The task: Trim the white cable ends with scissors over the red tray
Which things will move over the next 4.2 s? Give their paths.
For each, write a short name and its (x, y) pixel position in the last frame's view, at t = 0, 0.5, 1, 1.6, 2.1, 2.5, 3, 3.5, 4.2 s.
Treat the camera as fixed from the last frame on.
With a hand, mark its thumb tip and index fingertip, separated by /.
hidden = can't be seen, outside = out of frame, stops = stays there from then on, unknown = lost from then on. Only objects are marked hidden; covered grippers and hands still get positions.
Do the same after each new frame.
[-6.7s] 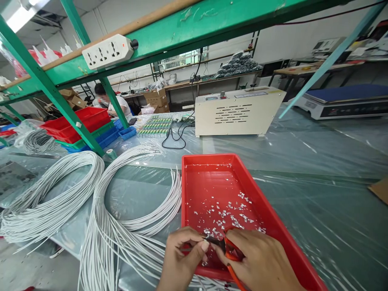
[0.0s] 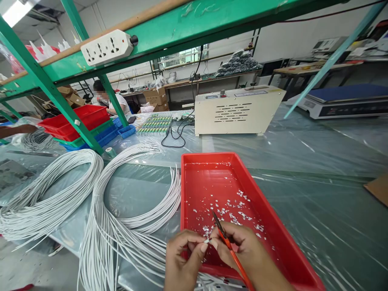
orange-handled scissors: (228, 242) (230, 240) (226, 245) (231, 243) (233, 239) (228, 238) (227, 239) (229, 238) (231, 232)
white cable: (205, 242) (206, 237) (201, 245) (205, 231) (207, 233) (209, 235) (204, 230) (206, 232) (204, 234)
left hand: (205, 242)/(208, 246) (207, 240)/(216, 242) (196, 248)/(205, 243) (202, 235)/(207, 235) (204, 238)/(210, 239) (207, 238)/(214, 240) (202, 230)/(208, 236) (205, 235)/(210, 234) (204, 237)/(208, 233)
right hand: (212, 247)/(216, 249) (210, 240)/(217, 247) (215, 252)/(219, 254) (213, 235)/(206, 230) (208, 240)/(210, 239) (211, 237)/(213, 237) (212, 230)/(215, 236) (206, 237)/(205, 234) (208, 238)/(208, 233)

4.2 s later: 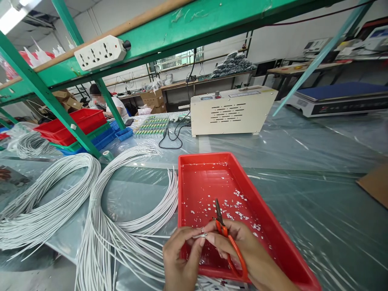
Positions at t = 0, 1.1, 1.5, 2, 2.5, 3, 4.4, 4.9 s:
orange-handled scissors: (226, 233) (224, 246) (219, 257) (229, 249) (231, 239) (233, 246) (215, 231) (220, 236)
white cable: (200, 236) (203, 234) (203, 237) (204, 240) (190, 245) (202, 244) (201, 242) (197, 239)
left hand: (200, 239)/(204, 234) (202, 238)/(207, 243) (200, 242)/(208, 244) (202, 245)/(209, 245) (198, 244)/(200, 231) unknown
right hand: (203, 240)/(204, 235) (210, 237)/(212, 245) (222, 248)/(214, 257) (210, 238)/(210, 247) (206, 239)/(215, 247) (207, 242)/(218, 249) (200, 233)/(206, 239) (202, 228)/(211, 233)

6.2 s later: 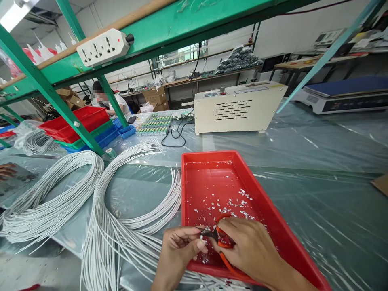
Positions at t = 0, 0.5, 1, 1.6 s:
orange-handled scissors: (220, 238) (220, 239) (231, 231) (228, 240)
white cable: (201, 238) (201, 239) (202, 239) (205, 246)
left hand: (205, 240)/(202, 232) (205, 240)/(204, 232) (205, 241)/(204, 228) (207, 250)/(210, 231)
right hand: (218, 233)/(225, 241) (216, 232)/(226, 242) (213, 223)/(233, 236) (218, 241)/(212, 241)

